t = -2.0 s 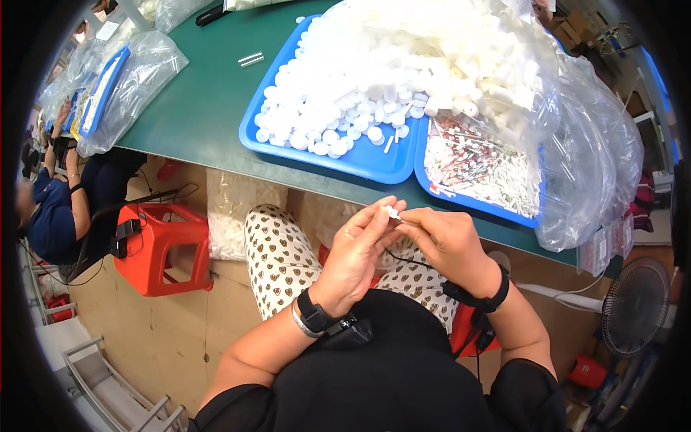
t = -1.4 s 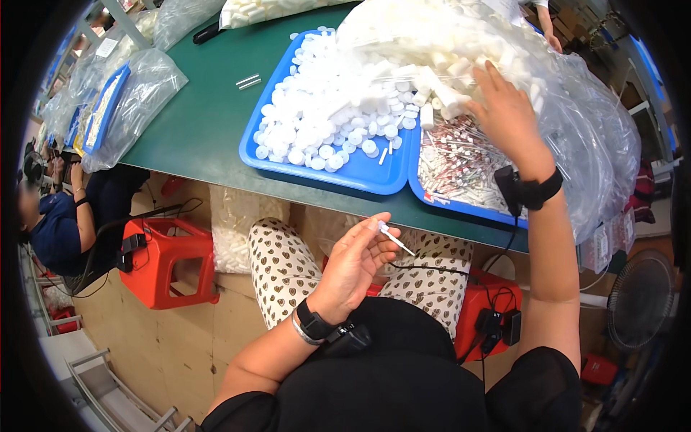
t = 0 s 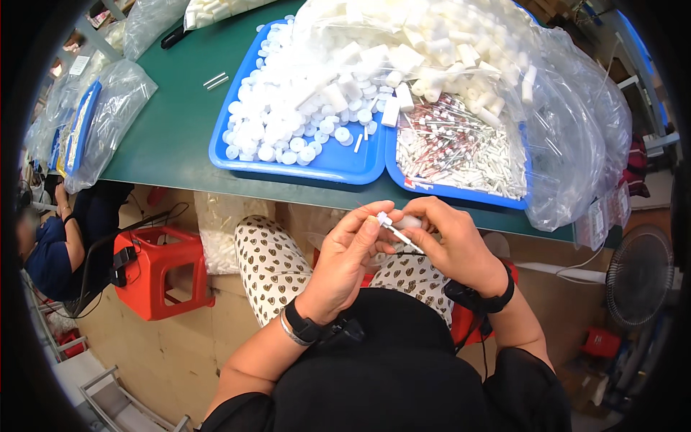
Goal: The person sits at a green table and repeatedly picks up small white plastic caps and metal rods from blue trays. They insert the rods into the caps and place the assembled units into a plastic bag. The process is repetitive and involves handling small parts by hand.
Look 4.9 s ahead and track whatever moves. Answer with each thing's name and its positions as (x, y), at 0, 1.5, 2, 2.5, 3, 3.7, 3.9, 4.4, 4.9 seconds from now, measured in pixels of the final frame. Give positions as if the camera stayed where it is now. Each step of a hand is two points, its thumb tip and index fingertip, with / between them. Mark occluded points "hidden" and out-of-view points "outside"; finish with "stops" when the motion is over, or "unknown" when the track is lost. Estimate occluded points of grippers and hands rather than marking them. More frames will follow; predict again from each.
round white plastic cap: (382, 217) hidden hidden hidden hidden hidden (366, 240) stops
white plastic housing: (408, 224) (389, 243) (377, 238) (383, 244) (379, 257) (376, 250) (379, 245) (374, 250) (371, 248)
clear tube: hidden hidden (405, 236) hidden hidden hidden hidden (387, 263) (387, 260)
left hand: (370, 216)/(387, 204) (394, 242)/(401, 237) (386, 235)/(390, 227) (396, 244)/(411, 217) (371, 246)/(387, 220) (356, 232)/(388, 221) (352, 227)/(385, 218) (347, 223)/(377, 217) (346, 224)/(381, 220)
right hand: (410, 232)/(407, 212) (506, 173)/(513, 159) (406, 253)/(406, 234) (390, 260)/(389, 239) (379, 262)/(380, 249) (373, 255)/(373, 244) (372, 251)/(374, 242) (381, 234)/(362, 255) (375, 230)/(364, 256)

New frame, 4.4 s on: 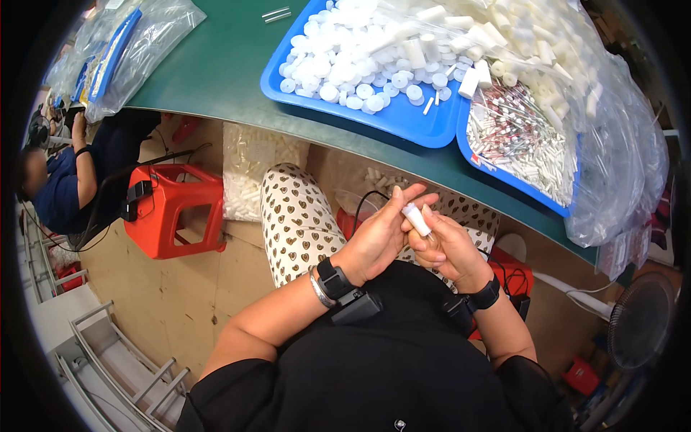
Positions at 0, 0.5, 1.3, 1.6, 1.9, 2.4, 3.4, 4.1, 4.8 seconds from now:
left hand: (397, 187)/(425, 188) (395, 187)/(429, 192) (395, 191)/(430, 190) (399, 195)/(426, 189) (396, 199)/(420, 193) (395, 190)/(422, 192) (398, 192)/(430, 198) (371, 194)/(390, 193) (388, 154)/(392, 145)
right hand: (428, 206)/(405, 224) (423, 201)/(406, 226) (422, 205)/(412, 226) (420, 205)/(411, 223) (423, 206)/(404, 225) (421, 205)/(401, 218) (410, 216)/(400, 220) (407, 226)/(414, 213) (509, 165)/(508, 154)

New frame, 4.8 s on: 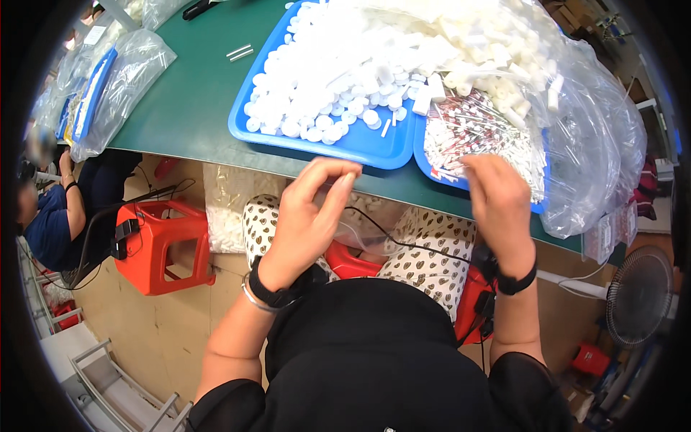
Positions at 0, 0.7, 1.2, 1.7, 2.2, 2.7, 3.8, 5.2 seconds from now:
round white plastic cap: hidden (389, 123) (389, 209) (388, 206) (389, 210) (389, 210) (404, 218) (390, 195)
thin rod with white sleeve: hidden hidden (423, 215) (418, 217) (419, 216) (416, 222) (412, 222) (409, 203)
left hand: (350, 181)/(354, 171) (391, 136)/(392, 118) (371, 198)/(396, 194) (376, 202)/(391, 192) (382, 208)/(392, 198) (378, 204)/(394, 200) (394, 217)/(411, 214) (383, 195)/(398, 183)
right hand: (473, 174)/(470, 163) (477, 177)/(487, 172) (430, 226)/(436, 223) (427, 227)/(433, 224) (432, 225)/(434, 221) (432, 228)/(431, 220) (418, 227)/(421, 230) (449, 219)/(451, 212)

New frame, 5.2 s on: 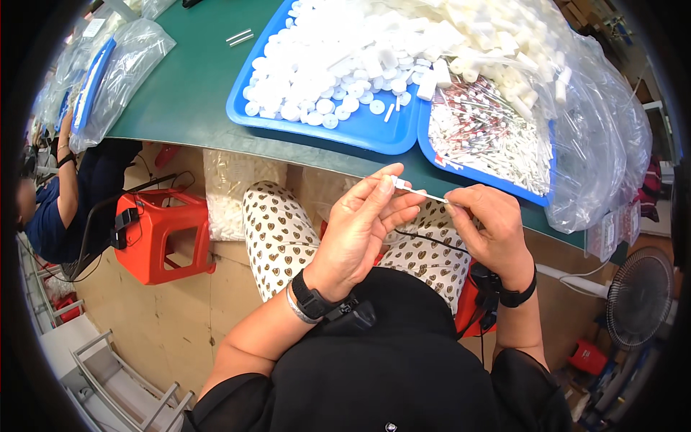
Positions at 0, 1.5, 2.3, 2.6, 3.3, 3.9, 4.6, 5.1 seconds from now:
round white plastic cap: (392, 181) (384, 189) (401, 195) hidden hidden hidden hidden hidden
thin rod with white sleeve: (411, 190) (401, 203) (421, 207) hidden hidden hidden hidden hidden
small white sleeve: (437, 199) (415, 214) (435, 214) hidden hidden hidden hidden hidden
white plastic housing: (426, 85) (426, 93) (416, 209) (413, 217) (413, 226) (402, 210) (393, 208) (408, 233)
left hand: (385, 181)/(400, 169) (373, 186)/(393, 175) (398, 199)/(408, 181) (401, 209)/(412, 191) (422, 232)/(429, 214) (396, 192)/(414, 203) (395, 199)/(406, 195) (424, 244)/(433, 205)
right hand: (453, 207)/(454, 200) (443, 101)/(428, 84) (417, 214)/(426, 206) (425, 222)/(429, 215) (547, 143)/(551, 127) (453, 223)/(456, 200) (423, 230)/(426, 208) (414, 242)/(409, 225)

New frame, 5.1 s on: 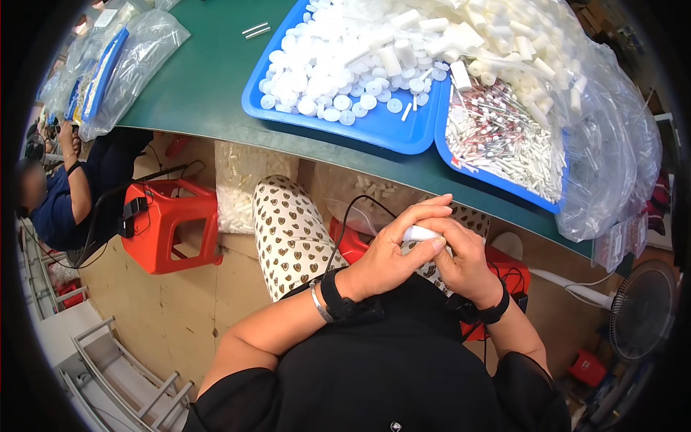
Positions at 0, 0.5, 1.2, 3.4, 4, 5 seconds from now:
white plastic housing: (421, 233) (419, 227) (396, 230) hidden hidden hidden
left hand: (436, 245)/(448, 207) (406, 211)/(434, 196) (388, 208)/(415, 206) (388, 143)/(389, 130) (397, 113)/(400, 100) (409, 126)/(420, 120)
right hand: (426, 243)/(422, 226) (420, 234)/(423, 219) (400, 237)/(400, 218) (507, 161)/(507, 152) (508, 157)/(507, 150) (532, 147)/(533, 139)

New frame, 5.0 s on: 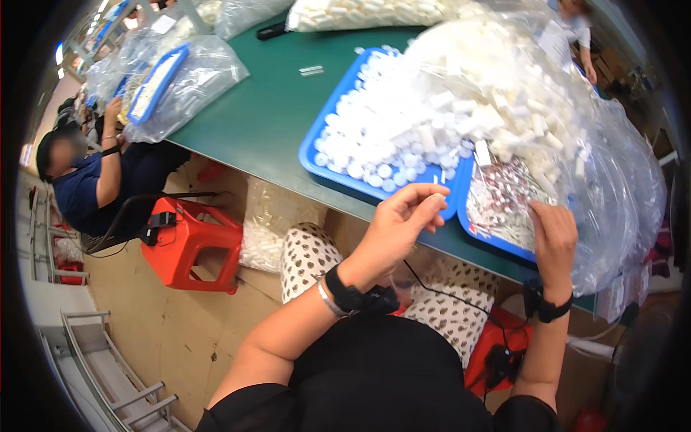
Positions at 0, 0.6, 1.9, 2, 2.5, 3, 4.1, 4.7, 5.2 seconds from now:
round white plastic cap: hidden (434, 253) (436, 264) (435, 263) (436, 259) (432, 240) (436, 250) (435, 251) (445, 268)
thin rod with white sleeve: hidden (458, 266) (440, 267) (440, 266) (448, 273) (448, 250) (446, 262) (443, 266) (448, 289)
small white sleeve: hidden hidden hidden hidden hidden (475, 262) (456, 273) (450, 279) (452, 303)
white plastic housing: hidden hidden hidden hidden hidden hidden hidden (536, 195) (457, 282)
left hand: (435, 198)/(444, 192) (420, 238)/(444, 248) (429, 260)/(440, 258) (427, 259)/(438, 258) (428, 252)/(443, 253) (423, 235)/(436, 231) (428, 247)/(441, 239) (424, 244)/(442, 243) (435, 262)/(450, 263)
right hand: (536, 214)/(537, 207) (466, 270)/(472, 266) (447, 271)/(449, 271) (448, 271)/(451, 269) (500, 228)/(503, 226) (483, 269)/(489, 267) (523, 203)/(523, 202) (538, 208)/(538, 196) (464, 276)/(452, 269)

